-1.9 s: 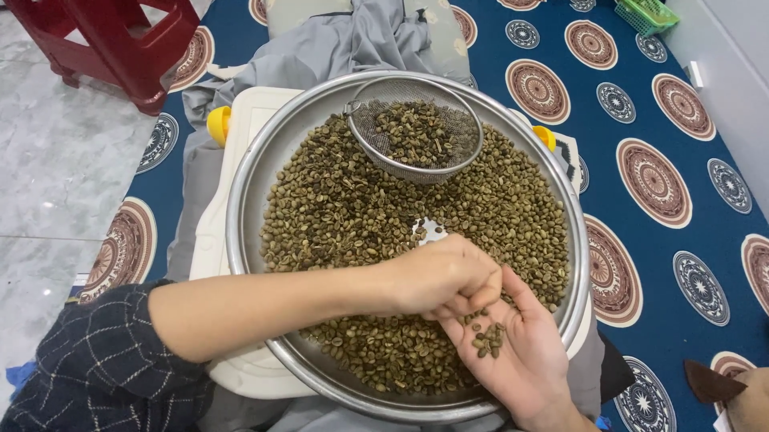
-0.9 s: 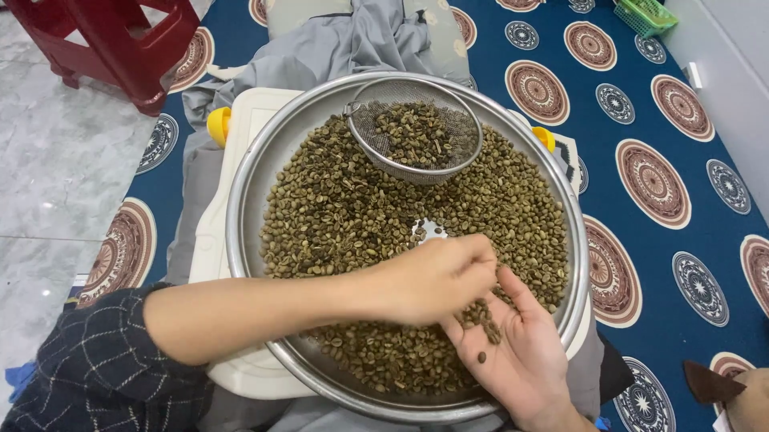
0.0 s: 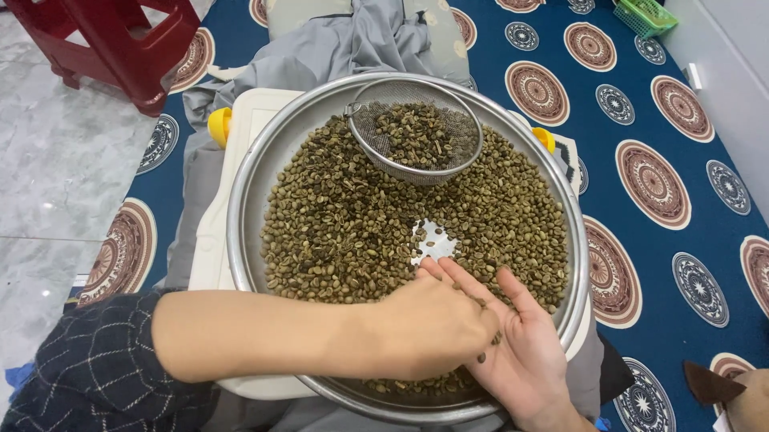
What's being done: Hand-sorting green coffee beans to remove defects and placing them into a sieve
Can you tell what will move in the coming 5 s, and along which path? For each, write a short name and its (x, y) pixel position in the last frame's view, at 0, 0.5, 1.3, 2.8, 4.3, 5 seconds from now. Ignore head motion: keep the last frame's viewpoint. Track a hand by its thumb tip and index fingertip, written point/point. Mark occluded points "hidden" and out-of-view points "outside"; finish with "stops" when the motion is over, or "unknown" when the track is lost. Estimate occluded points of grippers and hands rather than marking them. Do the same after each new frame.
small handful of green coffee beans: (493, 340) (482, 304) (480, 313) (480, 319) stops
left hand: (457, 337)/(464, 331) (477, 331)/(477, 323) (435, 80)/(455, 87) (463, 281)/(471, 277) (480, 284)/(472, 285) (450, 313)/(456, 313)
right hand: (503, 277)/(438, 261) (502, 277)/(440, 261) (509, 274)/(450, 258) (511, 272)/(459, 264) (510, 276)/(460, 268) (509, 275)/(448, 267)

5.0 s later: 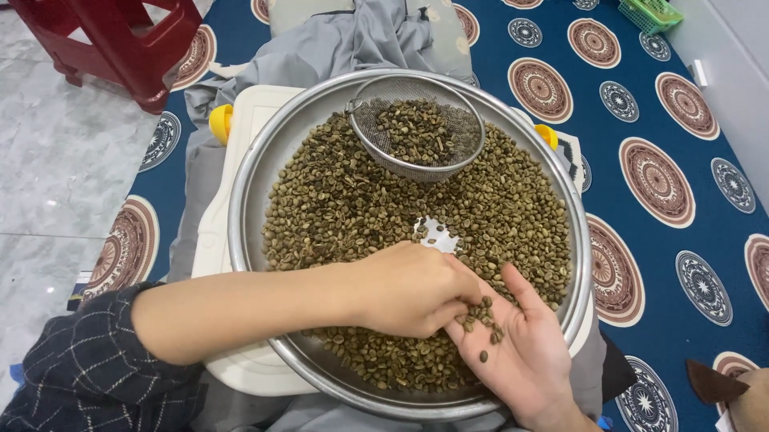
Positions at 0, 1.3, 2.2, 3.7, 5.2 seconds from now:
left hand: (450, 310)/(456, 310) (445, 318)/(489, 316) (464, 301)/(457, 285) (452, 259)/(451, 268) (452, 320)/(445, 323)

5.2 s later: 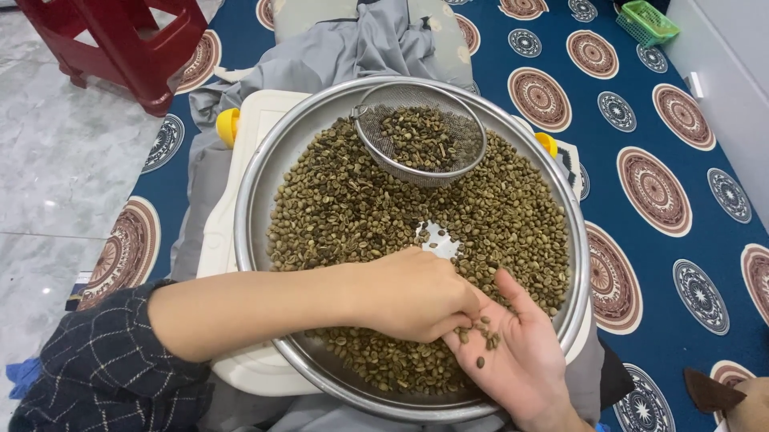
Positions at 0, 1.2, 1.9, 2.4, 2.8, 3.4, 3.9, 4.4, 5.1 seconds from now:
small handful of green coffee beans: (482, 335) (482, 332) (480, 336) (488, 342) (485, 339) (486, 339) (492, 340) (483, 356) (483, 356)
left hand: (455, 320)/(448, 323) (474, 300)/(472, 295) (443, 321)/(437, 319) (461, 320)/(455, 320) (451, 316)/(461, 300) (493, 310)/(471, 329) (478, 331)/(468, 320) (480, 335)/(486, 332) (493, 324)/(483, 308)
right hand: (502, 277)/(447, 277) (507, 276)/(456, 266) (498, 275)/(443, 273) (501, 277)/(441, 268) (506, 275)/(441, 265) (509, 272)/(465, 274) (507, 273)/(481, 285) (513, 270)/(441, 261) (516, 272)/(490, 283)

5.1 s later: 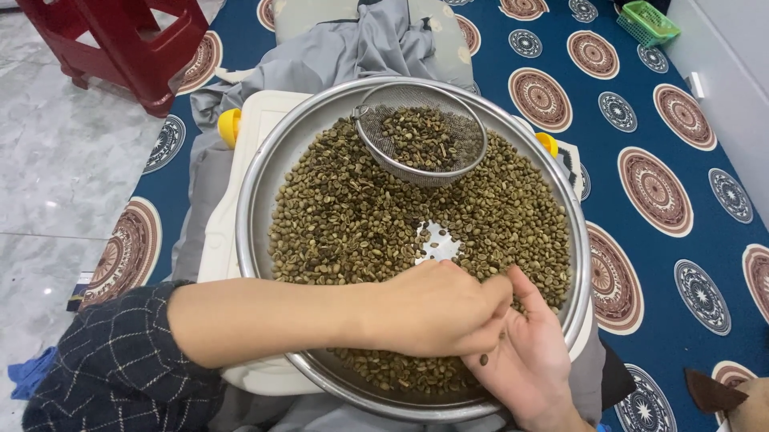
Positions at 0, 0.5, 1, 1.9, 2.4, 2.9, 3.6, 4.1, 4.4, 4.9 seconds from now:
small handful of green coffee beans: (484, 358) (474, 321) (474, 318) (489, 341) (475, 326) (479, 330) (476, 328) (468, 317) stops
left hand: (494, 326)/(484, 310) (459, 228)/(467, 240) (433, 117)/(455, 101) (468, 309)/(469, 299) (458, 271)/(468, 265) (455, 301)/(454, 297) (450, 278)/(485, 278) (457, 223)/(461, 225) (444, 276)/(449, 273) (449, 287)/(453, 280)
right hand: (517, 274)/(492, 285) (515, 273)/(442, 264) (517, 274)/(448, 261) (522, 275)/(474, 276) (521, 273)/(452, 264) (522, 274)/(453, 273) (525, 271)/(456, 267) (520, 273)/(445, 263) stops

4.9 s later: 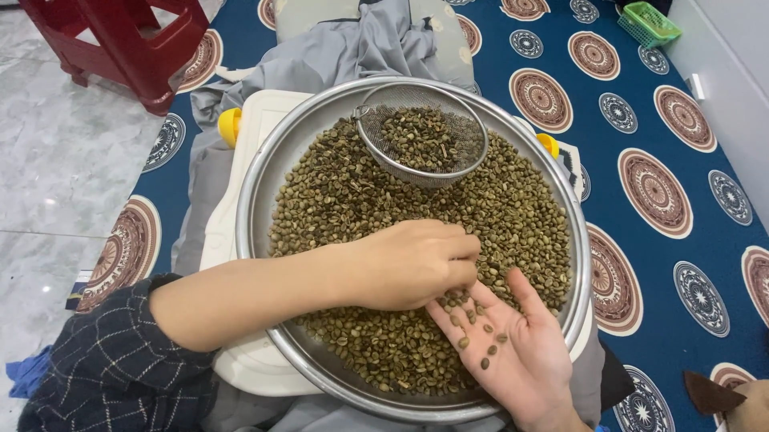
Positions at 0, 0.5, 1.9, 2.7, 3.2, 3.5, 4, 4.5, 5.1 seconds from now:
large handful of green coffee beans: hidden hidden hidden hidden hidden hidden (521, 245) (487, 311) (487, 320)
left hand: (450, 285)/(454, 278) (457, 237)/(455, 239) (468, 250)/(477, 239) (438, 167)/(455, 154) (436, 171)/(452, 152) (438, 177)/(450, 158) (446, 186)/(454, 174) (461, 275)/(476, 268) (468, 299)/(470, 290)
right hand: (515, 273)/(448, 262) (521, 270)/(444, 259) (523, 269)/(453, 259) (565, 240)/(519, 218) (435, 251)/(452, 198) (426, 234)/(441, 225) (534, 205)/(505, 199) (517, 264)/(470, 253) (522, 263)/(457, 264)

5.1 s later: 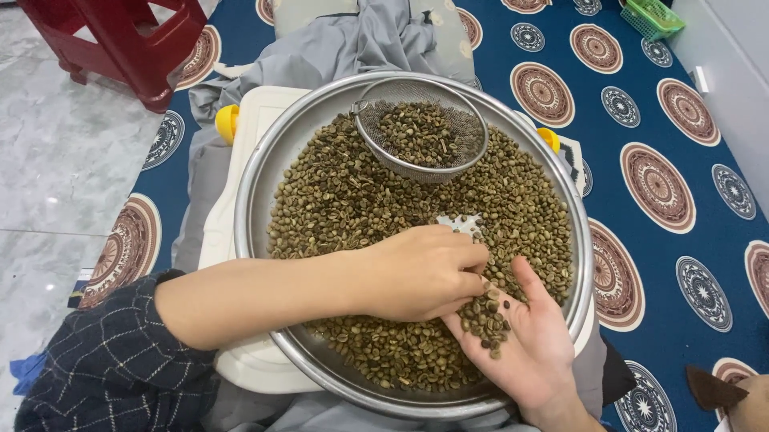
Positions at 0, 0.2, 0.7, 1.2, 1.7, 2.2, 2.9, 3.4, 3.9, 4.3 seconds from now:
left hand: (466, 298)/(467, 289) (464, 284)/(469, 272) (472, 299)/(472, 293) (481, 297)/(476, 296) (457, 285)/(459, 299) (460, 302)/(457, 289) (485, 269)/(464, 298) (451, 304)/(452, 295) (473, 252)/(471, 270) (460, 309)/(478, 313)
right hand: (521, 260)/(454, 262) (517, 260)/(454, 257) (516, 261)/(456, 260) (515, 261)/(466, 262) (519, 264)/(446, 260) (517, 262)/(461, 272) (519, 263)/(447, 262) (519, 262)/(449, 267) (519, 265)/(448, 257) (515, 266)/(466, 276)

